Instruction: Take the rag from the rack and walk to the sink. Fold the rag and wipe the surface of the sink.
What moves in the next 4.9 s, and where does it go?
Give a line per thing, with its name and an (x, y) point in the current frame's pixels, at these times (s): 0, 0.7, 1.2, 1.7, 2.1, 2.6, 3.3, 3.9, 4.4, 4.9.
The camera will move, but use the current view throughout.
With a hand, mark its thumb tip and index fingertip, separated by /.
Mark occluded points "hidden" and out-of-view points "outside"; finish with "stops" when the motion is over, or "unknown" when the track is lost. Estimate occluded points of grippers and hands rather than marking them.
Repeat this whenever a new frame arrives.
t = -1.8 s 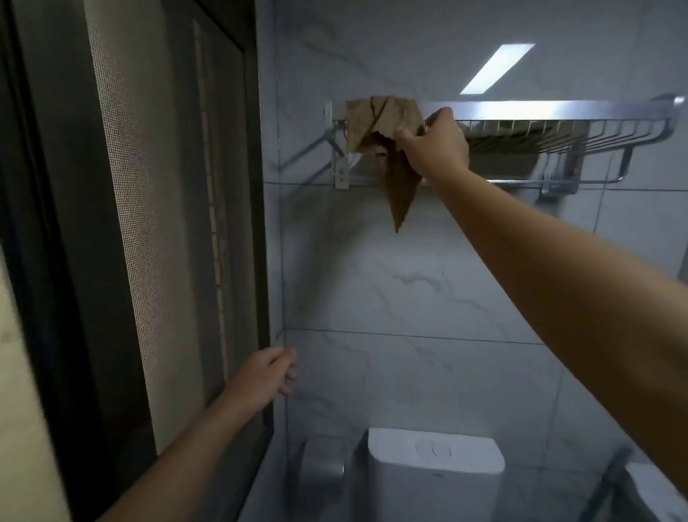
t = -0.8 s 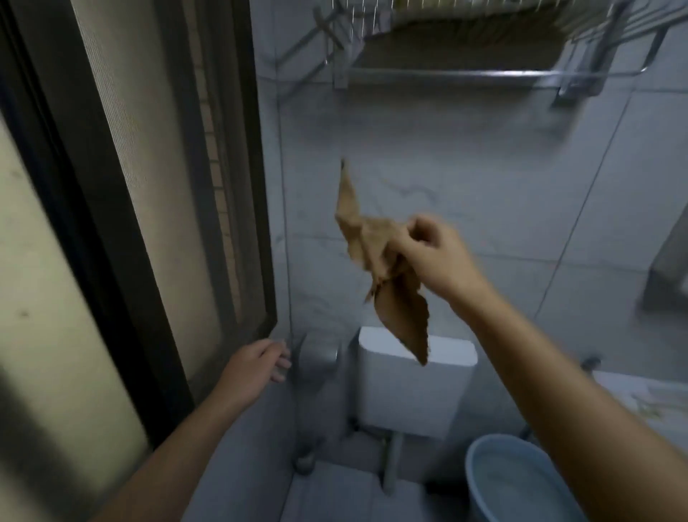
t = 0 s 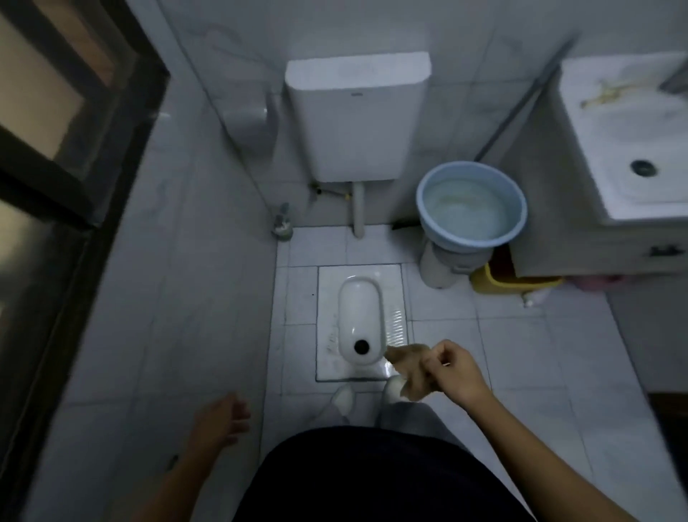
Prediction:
brown rag: (411, 370) outside outside outside outside outside outside outside outside (658, 146)
left hand: (234, 400)/(246, 415) (426, 385)/(416, 401) (472, 387)/(460, 400) (607, 381)/(590, 392) outside (670, 355)/(670, 373) outside outside (626, 144)/(602, 149) (608, 157)/(591, 149)
right hand: (426, 361)/(433, 367) outside outside outside outside outside outside outside outside (676, 152)/(684, 150)

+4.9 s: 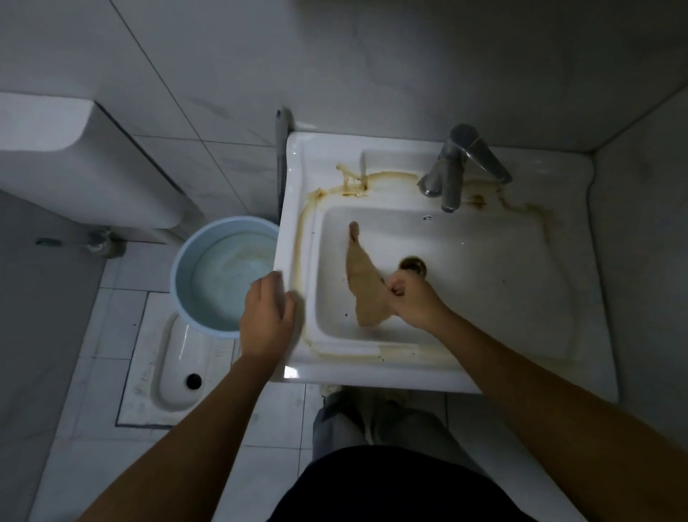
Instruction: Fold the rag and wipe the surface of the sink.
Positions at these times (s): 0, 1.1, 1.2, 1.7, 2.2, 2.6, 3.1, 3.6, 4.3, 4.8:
brown rag: (365, 282) (377, 274) (379, 275) (384, 286) (410, 289) (410, 280) (398, 308) (373, 311) (427, 275) (448, 232)
left hand: (291, 294)/(281, 276) (381, 297)/(366, 275) (382, 300)/(374, 286) (376, 303)/(380, 309) (370, 280)/(377, 285) (344, 252)/(345, 266) (352, 288)/(354, 301) (340, 299)/(342, 305) (360, 229)/(363, 242) (365, 201)/(363, 213)
right hand: (384, 293)/(388, 295) (382, 264)/(382, 273) (381, 282)/(377, 279) (394, 299)/(381, 286) (447, 289)/(444, 289) (473, 302)/(470, 300) (441, 290)/(453, 304) (409, 315)/(395, 307) (484, 284)/(507, 282) (522, 246)/(535, 241)

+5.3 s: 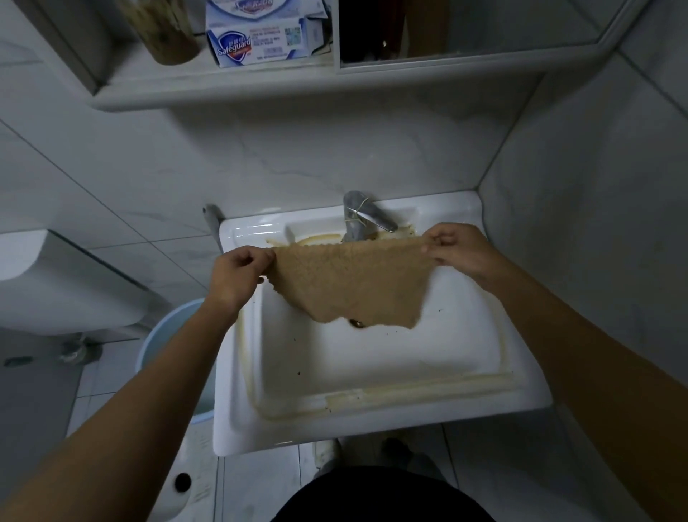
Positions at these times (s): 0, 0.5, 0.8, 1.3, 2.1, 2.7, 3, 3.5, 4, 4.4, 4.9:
brown rag: (355, 280) (358, 329) (359, 328) (359, 321) (310, 321) (322, 327) (403, 315) (388, 322) (386, 332) (403, 299) (387, 238)
left hand: (269, 254)/(271, 264) (296, 350)/(298, 356) (297, 322)/(298, 328) (321, 333)/(320, 329) (293, 337)/(293, 332) (296, 340)/(300, 336) (316, 343)/(315, 339) (319, 358)/(319, 355) (296, 355)/(297, 350) (308, 329)/(306, 322) (342, 280)/(336, 259)
right hand: (422, 253)/(421, 247) (433, 346)/(428, 343) (424, 321)/(418, 318) (400, 328)/(416, 328) (313, 335)/(315, 326) (347, 323)/(347, 322) (414, 306)/(412, 303) (392, 322)/(399, 314) (391, 327)/(400, 318) (407, 296)/(410, 288) (388, 253)/(389, 235)

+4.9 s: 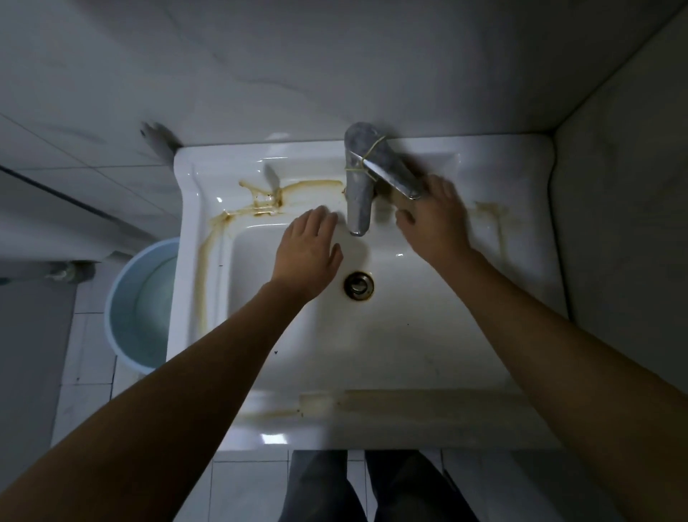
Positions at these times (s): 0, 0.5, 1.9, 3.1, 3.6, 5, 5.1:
brown rag: (406, 196) (403, 194) (431, 198) (467, 198) (446, 203) (448, 379) (406, 385)
left hand: (337, 249)/(332, 219) (341, 257)/(331, 223) (340, 256)/(330, 222) (343, 257)/(329, 222) (342, 257)/(329, 224) (215, 443)/(206, 396) (210, 447)/(205, 398)
right hand: (404, 218)/(410, 192) (408, 213)/(408, 179) (444, 220)/(442, 188) (492, 225)/(483, 192) (466, 227)/(459, 197) (466, 403)/(461, 369) (427, 411)/(419, 373)

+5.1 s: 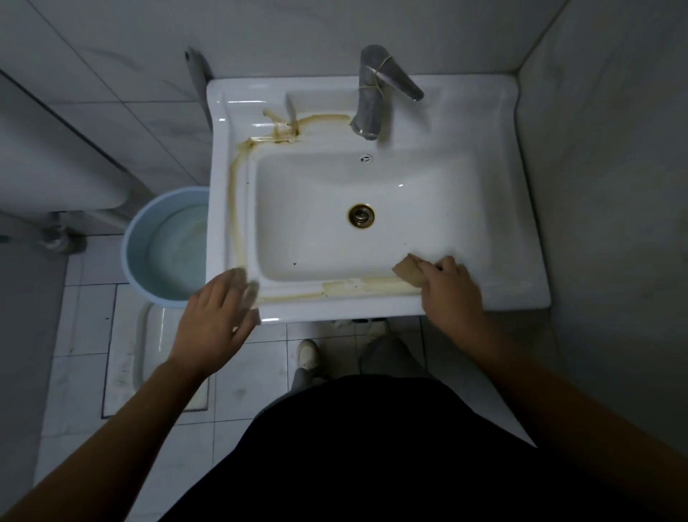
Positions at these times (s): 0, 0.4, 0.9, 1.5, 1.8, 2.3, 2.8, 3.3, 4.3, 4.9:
brown rag: (411, 270) (293, 289) (382, 274) (343, 280) (466, 264) (470, 221) (443, 266) (238, 289) (228, 184) (219, 180)
left hand: (255, 311)/(246, 280) (247, 317)/(240, 293) (242, 320)/(239, 301) (244, 320)/(241, 303) (255, 316)/(240, 295) (263, 311)/(247, 296) (261, 313)/(247, 298) (235, 315)/(216, 288) (244, 298)/(222, 272) (271, 283)/(238, 265)
right hand: (428, 286)/(420, 261) (316, 301)/(301, 275) (395, 289)/(398, 269) (362, 292)/(353, 270) (483, 277)/(484, 264) (489, 236)/(483, 220) (453, 284)/(455, 267) (251, 302)/(241, 278) (249, 191)/(241, 180) (251, 183)/(223, 174)

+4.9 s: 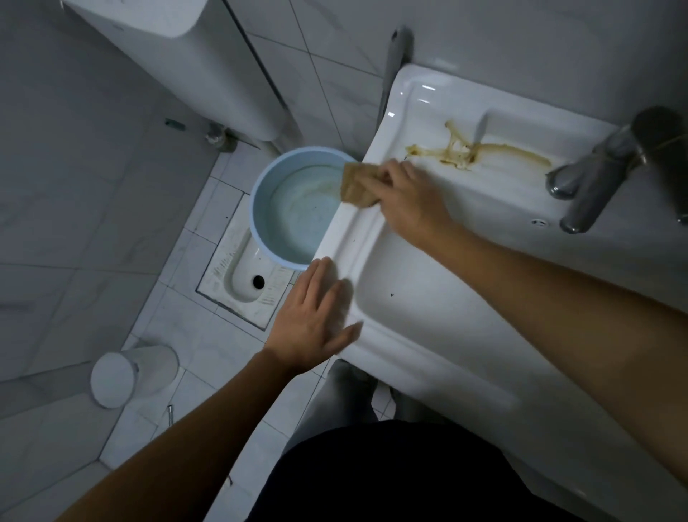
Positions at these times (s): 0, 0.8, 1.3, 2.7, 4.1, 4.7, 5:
brown rag: (360, 184) (471, 147) (451, 109) (397, 199) (482, 150) (489, 153) (521, 163)
left hand: (358, 322)/(337, 281) (354, 325)/(337, 281) (354, 326)/(337, 283) (359, 303)/(358, 273) (357, 307)/(357, 278) stops
right hand: (390, 200)/(366, 179) (471, 178)/(478, 144) (456, 142)/(457, 107) (412, 221)/(405, 192) (474, 173)/(492, 148) (480, 187)/(494, 154) (507, 213)/(536, 168)

